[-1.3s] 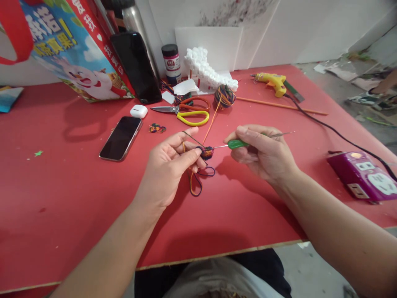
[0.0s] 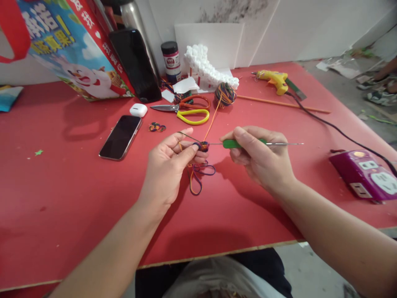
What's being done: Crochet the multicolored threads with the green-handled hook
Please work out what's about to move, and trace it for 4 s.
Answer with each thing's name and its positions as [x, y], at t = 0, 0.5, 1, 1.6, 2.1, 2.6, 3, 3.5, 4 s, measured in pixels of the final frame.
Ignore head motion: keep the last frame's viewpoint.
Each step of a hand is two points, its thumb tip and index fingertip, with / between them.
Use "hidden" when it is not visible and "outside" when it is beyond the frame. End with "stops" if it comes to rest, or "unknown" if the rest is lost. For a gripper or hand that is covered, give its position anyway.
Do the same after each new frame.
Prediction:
green-handled crochet hook: [243, 143] [242, 148] [244, 145] [244, 146] [247, 147] [248, 152] [248, 142] [246, 143] [236, 171]
multicolored crochet piece with working thread: [203, 147] [205, 147] [203, 148] [203, 151] [203, 155] [203, 155] [210, 156] [211, 153] [202, 154]
left hand: [201, 144]/[194, 131] [204, 145]/[196, 134] [203, 144]/[196, 130] [206, 147]/[197, 131] [206, 155]/[204, 130] [203, 156]/[206, 137] [213, 155]/[210, 134] [214, 151]/[206, 126] [216, 155]/[199, 117]
right hand: [230, 125]/[228, 145] [230, 131]/[221, 147] [231, 127]/[225, 143] [227, 131]/[226, 144] [231, 132]/[228, 150] [233, 133]/[233, 165] [241, 114]/[234, 147] [252, 113]/[226, 145] [219, 170]/[204, 162]

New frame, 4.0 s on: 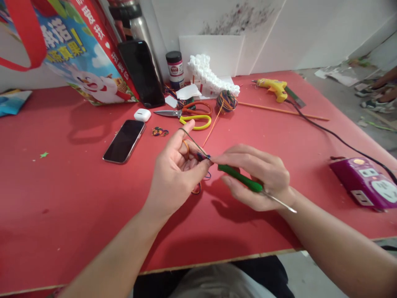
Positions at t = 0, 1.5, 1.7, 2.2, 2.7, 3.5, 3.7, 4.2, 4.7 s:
green-handled crochet hook: [239, 177] [237, 166] [237, 168] [239, 163] [235, 152] [251, 153] [251, 152] stops
multicolored crochet piece with working thread: [205, 159] [211, 157] [211, 157] [215, 159] [216, 158] [219, 169] [217, 167] [215, 163] [214, 161]
left hand: [220, 161]/[203, 123] [212, 154]/[199, 134] [212, 153]/[199, 131] [214, 153]/[203, 133] [219, 158]/[207, 136] [222, 163]/[211, 137] [219, 161]/[207, 136] [216, 159]/[204, 136] [213, 157]/[205, 137]
right hand: [222, 176]/[208, 167] [221, 162]/[208, 154] [220, 162]/[211, 157] [226, 158]/[221, 172] [239, 138]/[225, 144] [253, 124]/[239, 155] [253, 124]/[241, 153] [258, 117]/[241, 152] [256, 116]/[239, 150]

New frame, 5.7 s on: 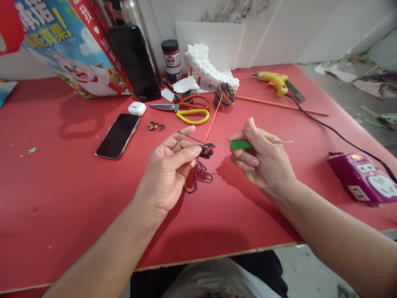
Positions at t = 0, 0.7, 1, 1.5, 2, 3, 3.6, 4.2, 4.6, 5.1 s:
green-handled crochet hook: [246, 144] [247, 149] [246, 159] [240, 163] [236, 166] [246, 169] [259, 147] [252, 151] [244, 143] [250, 145]
multicolored crochet piece with working thread: [207, 151] [204, 148] [204, 148] [202, 149] [202, 151] [203, 150] [208, 156] [215, 165] [215, 154] [214, 152]
left hand: [207, 149]/[195, 129] [202, 146]/[190, 133] [204, 146]/[189, 132] [201, 147]/[188, 135] [200, 148]/[194, 137] [206, 147]/[196, 120] [209, 158]/[212, 124] [220, 161]/[221, 127] [216, 156]/[211, 122] [217, 154]/[200, 106]
right hand: [251, 103]/[233, 142] [251, 119]/[228, 145] [237, 138]/[222, 159] [220, 155]/[211, 158] [213, 167]/[205, 159] [226, 159]/[218, 172] [234, 134]/[235, 148] [236, 136]/[236, 151] [238, 125]/[231, 140] [240, 129]/[232, 139]

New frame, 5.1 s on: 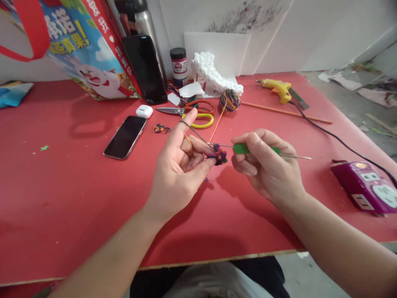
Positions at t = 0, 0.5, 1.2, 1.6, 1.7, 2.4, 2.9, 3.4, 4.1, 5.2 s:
green-handled crochet hook: [254, 150] [247, 164] [249, 160] [257, 159] [260, 158] [264, 155] [264, 154] [262, 163] [246, 173] [236, 184]
multicolored crochet piece with working thread: [219, 156] [218, 161] [223, 176] [220, 178] [219, 177] [219, 175] [216, 173] [212, 157] [213, 157] [209, 152]
left hand: [223, 157]/[208, 112] [229, 166]/[204, 114] [226, 171]/[225, 134] [224, 173]/[228, 133] [223, 172]/[228, 132] [221, 170]/[229, 134] [219, 169]/[226, 131] [212, 156]/[207, 125] [215, 154]/[207, 136] [209, 150]/[195, 110]
right hand: [246, 134]/[237, 144] [227, 161]/[217, 158] [247, 147]/[233, 165] [251, 148]/[238, 164] [253, 147]/[239, 163] [255, 146]/[242, 161] [252, 144]/[241, 157] [242, 152]/[228, 158] [223, 170]/[214, 159] [223, 173]/[211, 166]

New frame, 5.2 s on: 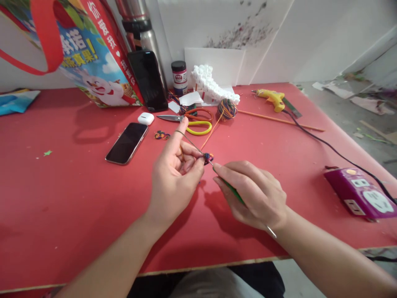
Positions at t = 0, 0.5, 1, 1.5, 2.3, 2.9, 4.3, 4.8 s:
green-handled crochet hook: [233, 189] [240, 183] [246, 171] [249, 158] [240, 160] [240, 166] [240, 160] [240, 177]
multicolored crochet piece with working thread: [207, 158] [207, 161] [206, 162] [214, 170] [210, 164] [211, 165] [212, 162] [214, 163]
left hand: [207, 156]/[194, 119] [205, 161]/[207, 130] [202, 162]/[211, 132] [217, 164]/[218, 137] [221, 164]/[213, 133] [221, 166]/[213, 134] [219, 158]/[203, 128] [225, 159]/[207, 129]
right hand: [220, 178]/[209, 172] [225, 175]/[216, 174] [230, 167]/[226, 176] [233, 161]/[240, 164] [231, 156]/[222, 154] [229, 165]/[219, 158] [232, 153]/[224, 152] [221, 173]/[216, 161]

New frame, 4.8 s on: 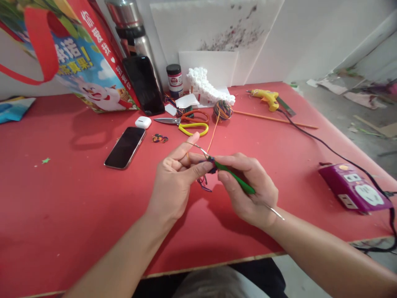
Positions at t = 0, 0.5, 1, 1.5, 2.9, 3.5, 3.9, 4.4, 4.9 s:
green-handled crochet hook: [236, 178] [242, 168] [257, 164] [261, 162] [235, 162] [236, 162] [237, 161] [235, 161] [239, 178]
multicolored crochet piece with working thread: [211, 166] [205, 167] [205, 170] [208, 182] [205, 163] [206, 164] [208, 161] [206, 162] [206, 168]
left hand: [221, 162]/[203, 132] [214, 166]/[202, 132] [215, 171]/[207, 136] [219, 178]/[217, 145] [217, 162]/[202, 137] [217, 162]/[203, 136] [216, 160]/[202, 136] [211, 158]/[201, 135] [213, 162]/[203, 137]
right hand: [218, 175]/[213, 164] [231, 165]/[224, 160] [244, 160]/[236, 159] [250, 157]/[243, 162] [226, 154]/[215, 152] [232, 153]/[218, 159] [232, 151]/[218, 155] [227, 153]/[216, 156] [221, 173]/[211, 171]

